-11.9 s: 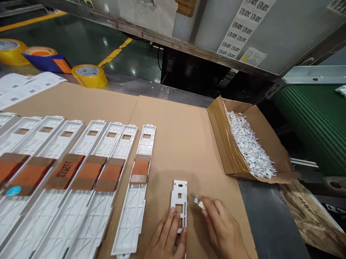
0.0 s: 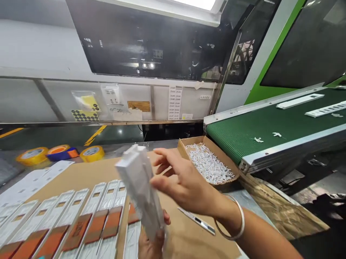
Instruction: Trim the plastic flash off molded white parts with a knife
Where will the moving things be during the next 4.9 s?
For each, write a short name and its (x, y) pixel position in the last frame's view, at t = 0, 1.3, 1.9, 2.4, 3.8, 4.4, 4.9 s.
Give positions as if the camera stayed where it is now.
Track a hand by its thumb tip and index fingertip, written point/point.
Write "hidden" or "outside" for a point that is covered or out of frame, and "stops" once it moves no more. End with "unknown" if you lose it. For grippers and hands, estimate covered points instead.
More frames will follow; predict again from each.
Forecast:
metal trimming knife: (197, 221) outside outside outside outside outside outside
long white plastic rail: (143, 194) outside outside outside outside stops
left hand: (153, 233)/(157, 210) (104, 249)/(120, 227) (105, 251)/(121, 233) (107, 250)/(126, 228) (113, 251)/(131, 234) stops
right hand: (154, 176)/(155, 157) outside outside outside outside outside outside

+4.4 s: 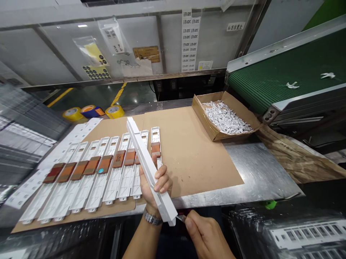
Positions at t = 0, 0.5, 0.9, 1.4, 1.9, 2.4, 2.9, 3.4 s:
metal trimming knife: (183, 219) (182, 220) (183, 220) (179, 234) (201, 199) (195, 197) stops
long white plastic rail: (151, 171) (152, 171) (153, 171) (152, 169) (134, 164) (131, 167) stops
left hand: (144, 166)/(154, 156) (145, 165)/(154, 156) (147, 165)/(156, 156) (146, 163)/(158, 154) (156, 169)/(151, 164) (158, 169)/(149, 168) stops
right hand: (186, 219)/(193, 236) (184, 218)/(193, 235) (184, 220)/(192, 237) (182, 229)/(192, 246) (205, 209)/(200, 192) (199, 205)/(195, 193) stops

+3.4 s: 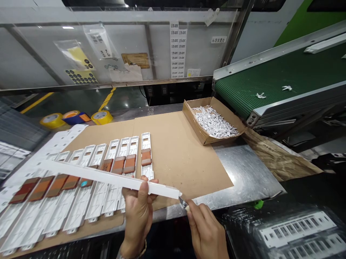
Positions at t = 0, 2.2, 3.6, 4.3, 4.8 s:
metal trimming knife: (185, 205) (179, 216) (180, 221) (192, 212) (192, 205)
long white plastic rail: (115, 178) (147, 173) (151, 172) (145, 175) (128, 176)
left hand: (146, 179)/(138, 178) (154, 175)/(151, 168) (160, 175)/(154, 165) (145, 174)/(143, 170) (156, 180)/(138, 176)
right hand: (191, 214)/(186, 201) (184, 219)/(183, 231) (181, 221)/(184, 237) (195, 218)/(185, 207) (193, 214)/(189, 201)

